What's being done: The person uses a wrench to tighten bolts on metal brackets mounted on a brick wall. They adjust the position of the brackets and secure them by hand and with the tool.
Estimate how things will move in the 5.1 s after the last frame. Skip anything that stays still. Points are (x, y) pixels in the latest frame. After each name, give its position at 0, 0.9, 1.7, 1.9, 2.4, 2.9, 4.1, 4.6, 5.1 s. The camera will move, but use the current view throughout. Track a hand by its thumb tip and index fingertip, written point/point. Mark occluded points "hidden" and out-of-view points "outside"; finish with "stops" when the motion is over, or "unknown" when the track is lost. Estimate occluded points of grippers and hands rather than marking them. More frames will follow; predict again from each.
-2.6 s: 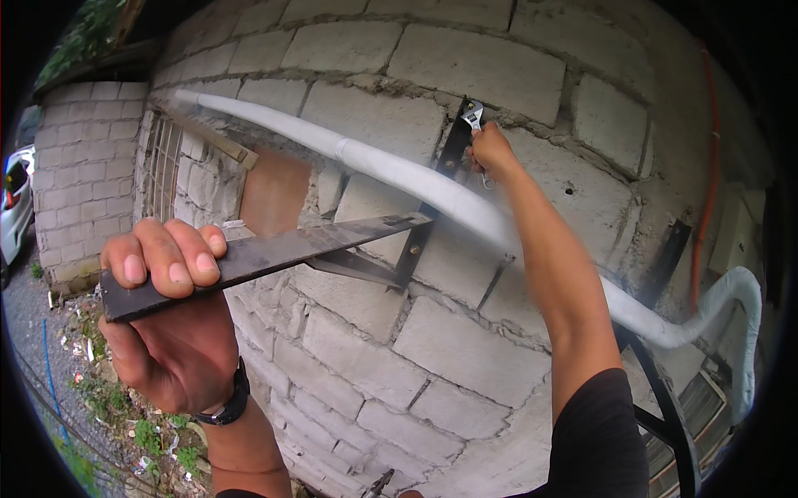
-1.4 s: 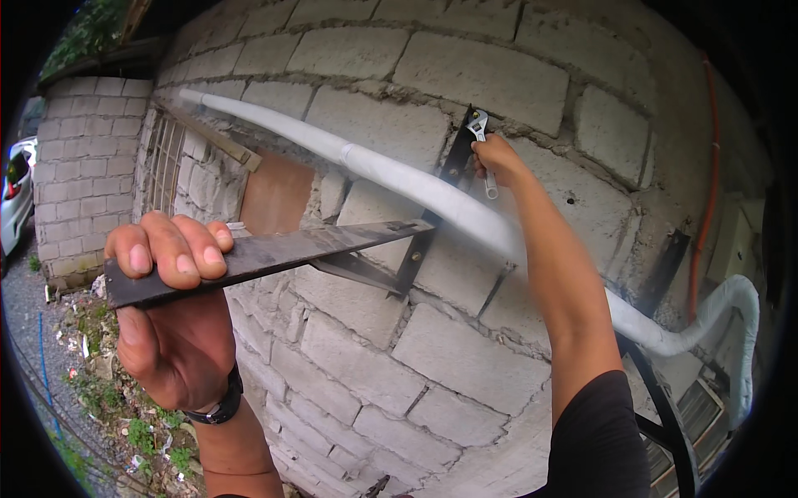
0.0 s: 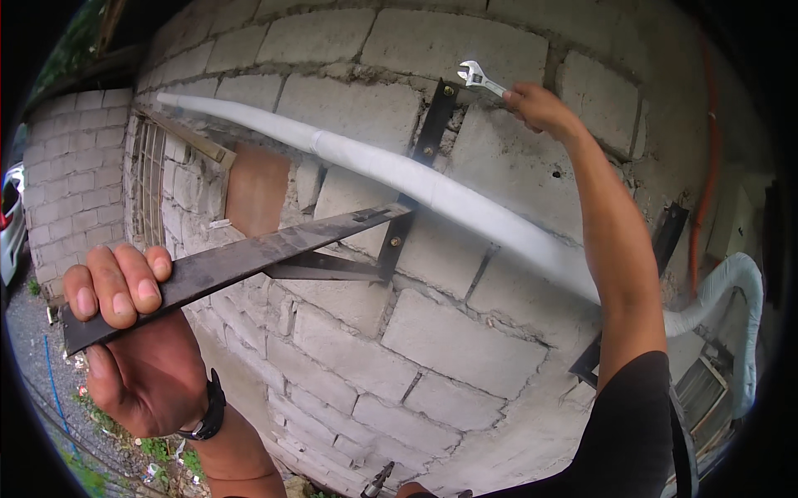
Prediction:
silver adjustable wrench: (495, 88) (478, 117) (484, 79) (502, 83) (478, 118) (476, 78) (469, 124) (475, 131) (466, 131)
right hand: (506, 96)/(514, 110) (483, 127)/(487, 134) (499, 75)/(513, 82) (509, 90)/(515, 100) (483, 126)/(487, 134) (497, 74)/(508, 80) (470, 135)/(473, 142) (475, 135)/(476, 142) (465, 132)/(467, 140)

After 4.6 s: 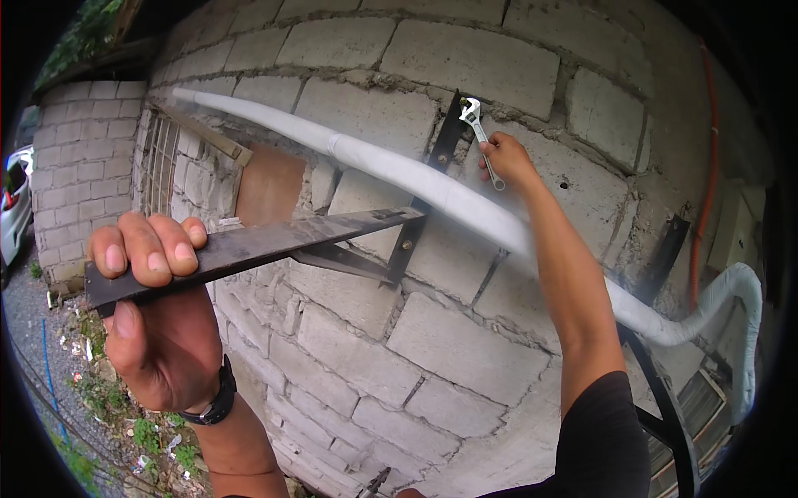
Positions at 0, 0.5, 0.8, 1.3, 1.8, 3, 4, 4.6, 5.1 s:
silver adjustable wrench: (483, 141) (475, 140) (481, 125) (484, 119) (511, 98) (503, 113) (494, 127) (491, 129) (482, 123)
left hand: (126, 336)/(113, 261) (127, 339)/(114, 267) (126, 340)/(115, 270) (132, 330)/(117, 260) (124, 341)/(109, 271) (132, 345)/(113, 273) (135, 354)/(117, 279) stops
right hand: (483, 145)/(483, 151) (473, 141)/(475, 149) (483, 133)/(484, 142) (490, 125)/(496, 130) (526, 102)/(531, 110) (505, 113)/(513, 120) (500, 131)/(504, 137) (492, 137)/(499, 141) (487, 133)/(495, 142)

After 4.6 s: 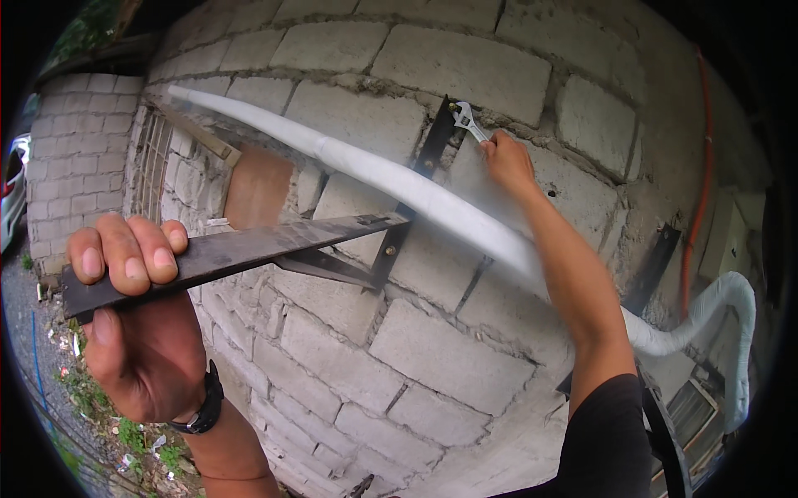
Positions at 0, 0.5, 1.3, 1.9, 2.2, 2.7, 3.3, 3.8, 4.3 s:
silver adjustable wrench: (480, 136) (471, 130) (499, 101) (481, 121) (499, 99) (473, 134) (487, 99) (482, 127) (473, 132)
right hand: (480, 143)/(488, 149) (476, 140)/(484, 149) (510, 105)/(518, 109) (495, 120)/(502, 125) (512, 96)/(519, 97) (481, 139)/(488, 150) (502, 90)/(508, 90) (492, 134)/(498, 143) (482, 136)/(487, 144)

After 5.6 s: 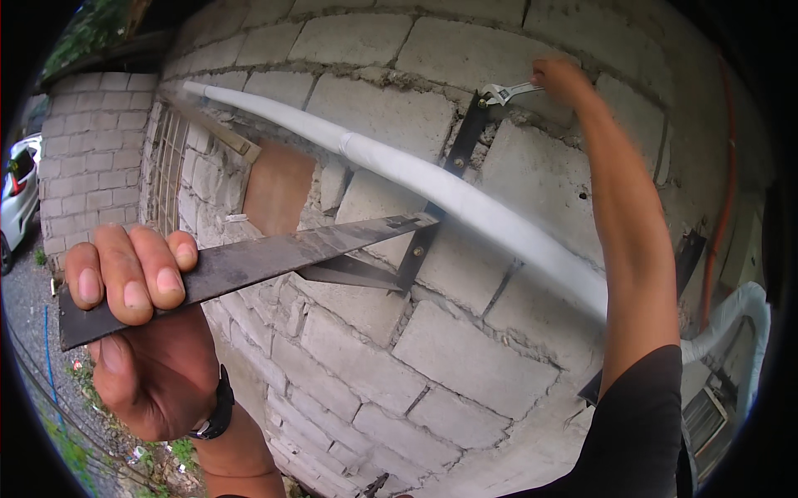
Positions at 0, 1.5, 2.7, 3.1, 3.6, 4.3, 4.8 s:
silver adjustable wrench: (519, 90) (501, 138) (515, 42) (580, 177) (568, 214) (584, 207) (581, 206)
left hand: (122, 370)/(91, 291) (126, 379)/(94, 295) (119, 364)/(93, 291) (105, 352)/(87, 282) (75, 391)/(52, 321) (469, 102)/(473, 95) (481, 103)/(477, 99)
right hand: (534, 77)/(540, 79) (509, 143)/(515, 149) (536, 43)/(540, 47) (584, 195)/(577, 203) (572, 231)/(571, 227) (585, 229)/(581, 229) (584, 227)/(583, 228)

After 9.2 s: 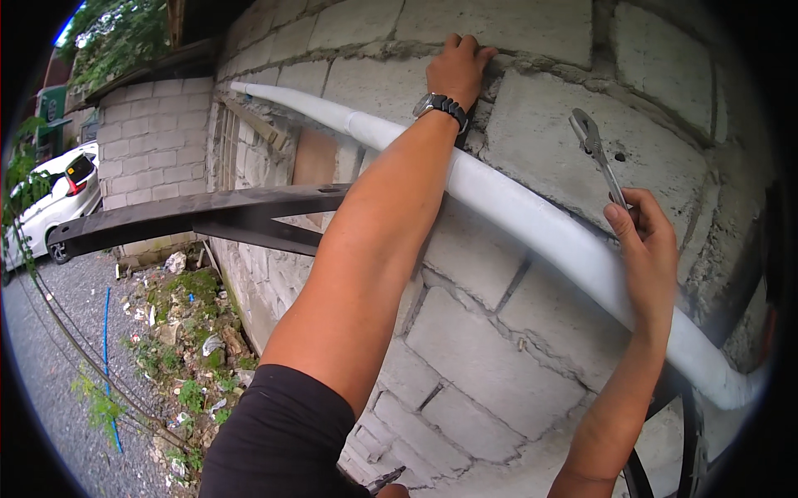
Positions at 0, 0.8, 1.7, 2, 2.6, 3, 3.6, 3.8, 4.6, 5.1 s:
left hand: (492, 53)/(477, 51) (484, 57)/(475, 53) (482, 56)/(471, 52) (488, 52)/(477, 47) (483, 55)/(475, 50) (487, 52)/(471, 51) (476, 59)/(475, 52) (475, 53)/(471, 46) (473, 53)/(479, 50) (471, 59)/(479, 52)

